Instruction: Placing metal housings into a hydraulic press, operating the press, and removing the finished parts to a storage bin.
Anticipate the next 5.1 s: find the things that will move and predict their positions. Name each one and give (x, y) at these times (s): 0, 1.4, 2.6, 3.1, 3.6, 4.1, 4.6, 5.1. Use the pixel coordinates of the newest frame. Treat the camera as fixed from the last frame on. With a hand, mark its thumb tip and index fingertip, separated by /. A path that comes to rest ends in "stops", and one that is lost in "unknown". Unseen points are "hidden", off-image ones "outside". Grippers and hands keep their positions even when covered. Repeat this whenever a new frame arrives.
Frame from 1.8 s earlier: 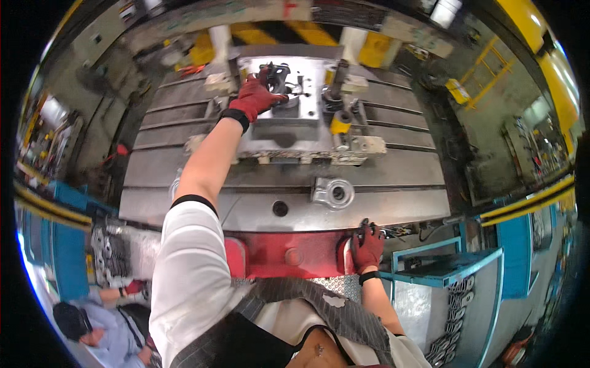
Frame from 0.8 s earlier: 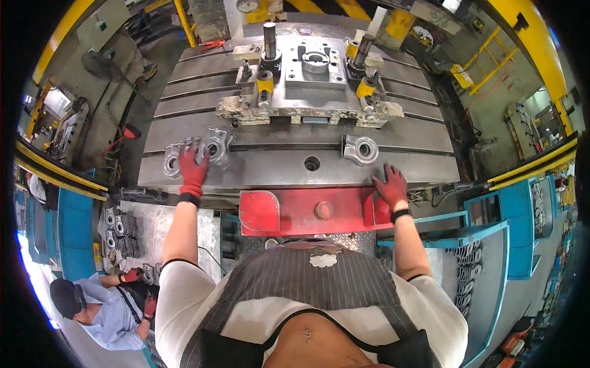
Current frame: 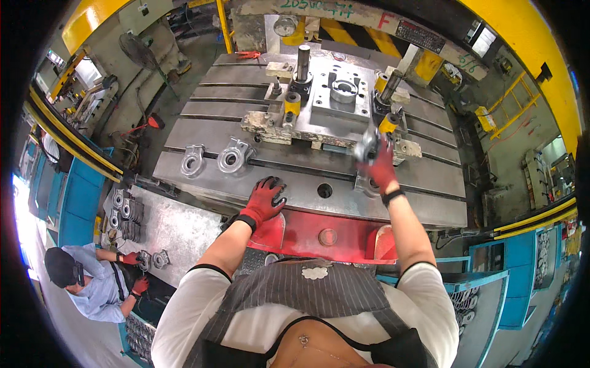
metal housing: (368, 147) (349, 89) (349, 89) (349, 89) (349, 89) (351, 84) (344, 93) (196, 141)
left hand: (284, 203)/(283, 186) (283, 201)/(283, 184) (244, 232)/(246, 227) (243, 223)/(243, 214) (325, 122)/(321, 108) (356, 99)/(341, 72) (346, 113)/(341, 79) (210, 155)/(192, 130)
right hand: (357, 165)/(381, 134) (357, 152)/(362, 137) (385, 247)/(385, 241) (392, 249)/(394, 243) (382, 229)/(398, 217) (382, 230)/(398, 219) (384, 229)/(398, 220) (390, 225)/(400, 216)

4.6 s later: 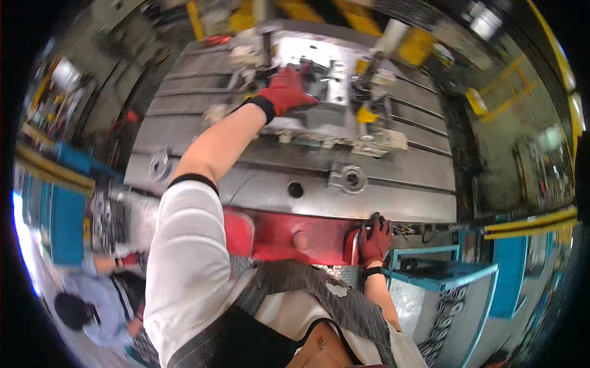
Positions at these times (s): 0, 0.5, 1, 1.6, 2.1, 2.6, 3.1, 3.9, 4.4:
metal housing: (309, 81) (155, 147) (159, 155) (153, 162) stops
short stack of metal housings: (196, 158) (196, 158) (196, 158) (204, 149) (183, 155) (178, 164) stops
metal housing: (349, 178) (349, 178) (349, 178) (349, 178) (349, 178) (345, 174) (342, 172) (314, 72) (313, 68)
left hand: (314, 102)/(308, 63) (173, 158)/(153, 133) (176, 169)/(157, 144) (218, 161)/(201, 135) (197, 162)/(175, 138) (257, 215)/(246, 188) (253, 213)/(243, 189) (253, 218)/(243, 191) (255, 218)/(246, 190)
right hand: (363, 228)/(378, 217) (369, 223)/(380, 213) (376, 223)/(386, 213) (372, 221)/(383, 212) (368, 223)/(381, 211) (345, 188)/(346, 156) (343, 191)/(346, 153) (309, 65)/(332, 61) (308, 83)/(322, 63)

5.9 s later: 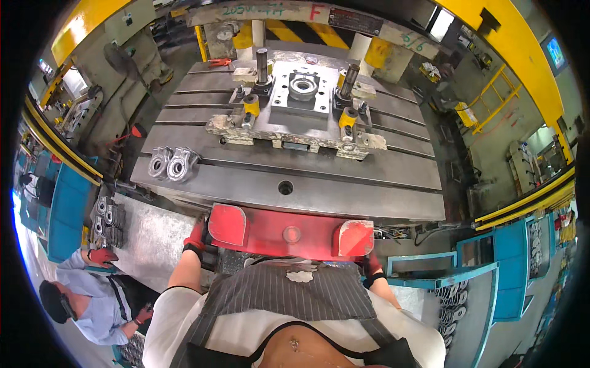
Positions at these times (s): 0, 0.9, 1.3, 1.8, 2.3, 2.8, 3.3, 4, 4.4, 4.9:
metal housing: (303, 86) (303, 86) (303, 86) (303, 86) (305, 85) (301, 80) (235, 116) (175, 163) hidden hidden
left hand: (206, 218)/(208, 216) (217, 234)/(216, 226) (219, 234)/(217, 223) (218, 165)/(216, 149) (315, 101)/(300, 79) (316, 94)/(299, 70) (246, 137)/(232, 105) (213, 158)/(206, 137) (221, 167)/(220, 153) (266, 205)/(267, 185)
right hand: (366, 248)/(363, 243) (363, 240)/(358, 235) (359, 242)/(359, 235) (371, 211)/(359, 205) (363, 221)/(351, 214) (349, 225)/(347, 218) (355, 219)/(350, 211) (375, 239)/(367, 232) (336, 348)/(338, 348) (364, 347)/(365, 345)

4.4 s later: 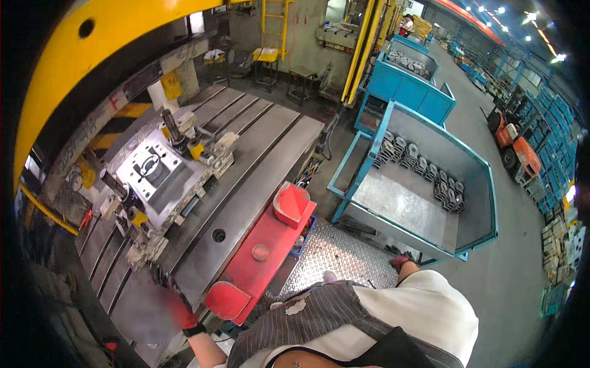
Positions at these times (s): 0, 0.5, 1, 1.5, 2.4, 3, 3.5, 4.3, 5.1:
nested bunch of metal housings: (381, 156) (381, 156) (381, 156) (381, 156) (381, 156) (377, 157) (384, 175) (414, 160) (318, 170)
left hand: (173, 286)/(160, 278) (228, 259)/(212, 248) (389, 161)/(383, 139) (412, 154)/(413, 149) (352, 172)/(355, 176) (368, 169)/(365, 168) (373, 175)/(377, 174) (393, 166)/(397, 163) (287, 189)/(292, 175)
right hand: (390, 263)/(390, 262) (398, 239)/(397, 238) (416, 281)/(415, 286) (415, 262)/(416, 265) (404, 182)/(402, 184) (382, 152)/(381, 150) (393, 179)/(389, 179) (429, 160)/(420, 159) (332, 149)/(313, 157)

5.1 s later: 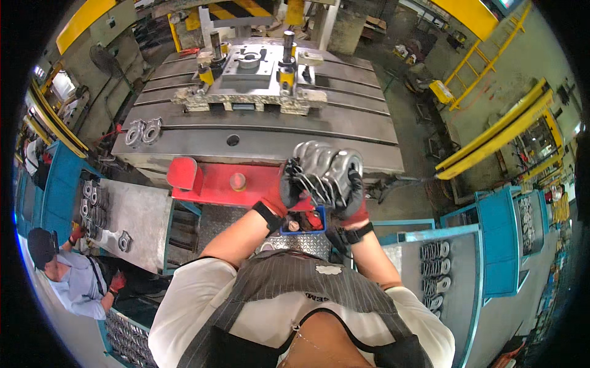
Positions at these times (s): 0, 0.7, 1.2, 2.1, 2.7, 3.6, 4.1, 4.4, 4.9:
nested bunch of metal housings: (326, 172) (290, 122) (290, 124) (275, 123) stops
metal housing: hidden hidden hidden hidden (279, 100) (254, 58) (249, 54) stops
left hand: (294, 158)/(312, 157) (283, 128)/(251, 125) (273, 135)/(243, 121) (206, 144)/(196, 139) (198, 150)/(194, 140) (200, 156)/(197, 145) (199, 156)/(196, 145) (194, 155)/(191, 144) (180, 199)/(182, 194)
right hand: (356, 172)/(338, 161) (324, 124)/(317, 121) (334, 138)/(338, 117) (349, 129)/(357, 114) (287, 88)/(281, 87) (248, 64)/(266, 52) (243, 63)/(257, 53) (308, 120)/(313, 118) (312, 194)/(308, 195)

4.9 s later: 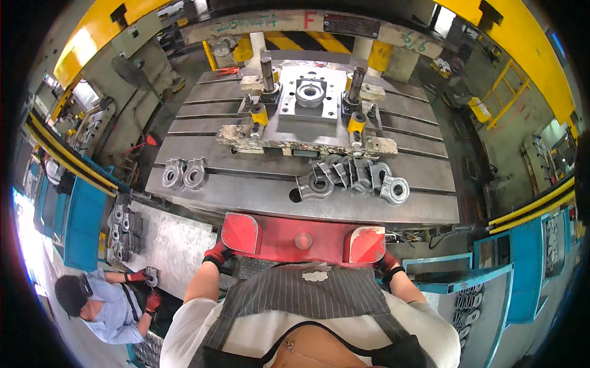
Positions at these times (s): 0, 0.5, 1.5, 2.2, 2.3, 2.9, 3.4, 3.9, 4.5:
metal housing: (310, 91) (310, 91) (310, 91) (319, 92) (319, 91) (289, 109) (196, 167) stops
right hand: (374, 248)/(369, 246) (378, 247)/(372, 243) (392, 232)/(403, 221) (358, 234)/(382, 218) (357, 234)/(381, 218) (364, 230)/(382, 216) (363, 231)/(380, 215) (375, 197)/(394, 176) (392, 201)/(404, 174)

